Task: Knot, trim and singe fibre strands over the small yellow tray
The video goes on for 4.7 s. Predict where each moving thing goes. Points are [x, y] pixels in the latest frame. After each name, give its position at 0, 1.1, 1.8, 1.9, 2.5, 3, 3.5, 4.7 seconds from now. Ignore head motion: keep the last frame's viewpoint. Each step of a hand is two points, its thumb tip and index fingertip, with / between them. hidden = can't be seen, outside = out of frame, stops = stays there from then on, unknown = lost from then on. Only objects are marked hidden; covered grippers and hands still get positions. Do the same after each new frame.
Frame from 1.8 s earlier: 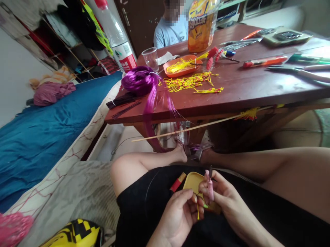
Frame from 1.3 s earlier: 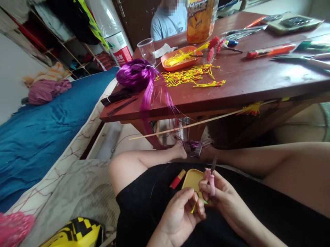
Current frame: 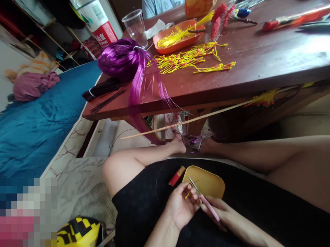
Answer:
pink-handled scissors: [203, 199] [206, 185] [205, 195] stops
short yellow fibre bundle: [188, 195] [178, 189] [175, 196] [175, 197] hidden hidden [191, 212] [191, 212]
red lighter: hidden hidden hidden hidden [204, 190] [203, 199] stops
left hand: [183, 180]/[182, 187] [172, 173]/[171, 180] [170, 178]/[169, 189] [169, 180]/[168, 190] [179, 190]/[181, 202] [184, 193]/[185, 204] stops
right hand: [193, 204]/[190, 204] [206, 187]/[204, 181] [189, 199]/[189, 196] [193, 199]/[192, 199] [196, 194]/[189, 182] [195, 181]/[199, 203] [193, 182]/[192, 196] [191, 183]/[195, 200]

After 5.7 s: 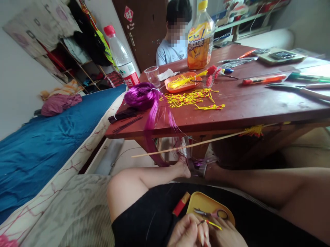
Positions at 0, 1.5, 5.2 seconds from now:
short yellow fibre bundle: [213, 224] [210, 216] hidden
left hand: [186, 221]/[192, 237] [200, 228]/[202, 236] [185, 146]/[182, 143]
right hand: [197, 232]/[195, 233] [206, 222]/[212, 240] unknown

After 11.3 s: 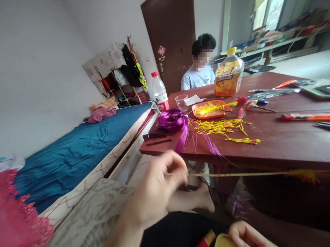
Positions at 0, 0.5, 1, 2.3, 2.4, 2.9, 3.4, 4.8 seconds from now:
left hand: [180, 165]/[177, 170] outside outside outside outside outside outside outside

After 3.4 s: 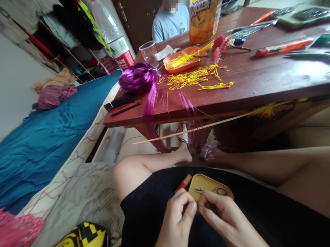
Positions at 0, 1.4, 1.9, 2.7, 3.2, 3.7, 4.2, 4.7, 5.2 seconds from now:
left hand: [191, 198]/[188, 214] [188, 196]/[189, 214] [189, 196]/[190, 213] [187, 196]/[191, 210] [187, 195]/[190, 211] [188, 197]/[189, 216] [185, 194]/[189, 210] [183, 191]/[185, 208] [182, 194]/[183, 192]
right hand: [192, 204]/[201, 217] [191, 203]/[200, 216] [191, 201]/[200, 213] [190, 199]/[198, 213] [191, 202]/[199, 214] [190, 200]/[200, 213] [190, 202]/[196, 215] [192, 202]/[192, 209] [196, 199]/[193, 205]

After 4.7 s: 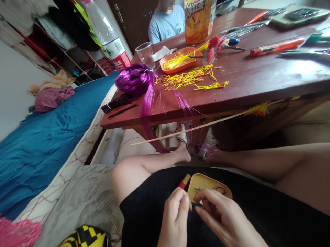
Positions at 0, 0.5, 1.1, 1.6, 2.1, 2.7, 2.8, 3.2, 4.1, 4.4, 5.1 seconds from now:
left hand: [181, 192]/[184, 208] [181, 194]/[182, 192] [181, 193]/[186, 202] [182, 197]/[187, 197] [181, 197]/[185, 202] [183, 198]/[186, 205] [183, 198]/[186, 206] [185, 200]/[187, 206] [184, 199]/[188, 207] [185, 200]/[187, 207] [182, 198]/[185, 204]
right hand: [191, 202]/[191, 209] [194, 199]/[192, 205] [195, 198]/[191, 203] [195, 199]/[196, 205] [196, 200]/[195, 201] [196, 201]/[196, 207] [196, 201]/[196, 208] [195, 203]/[195, 208] [195, 205]/[196, 208] [194, 205]/[194, 210] [202, 200]/[200, 193]

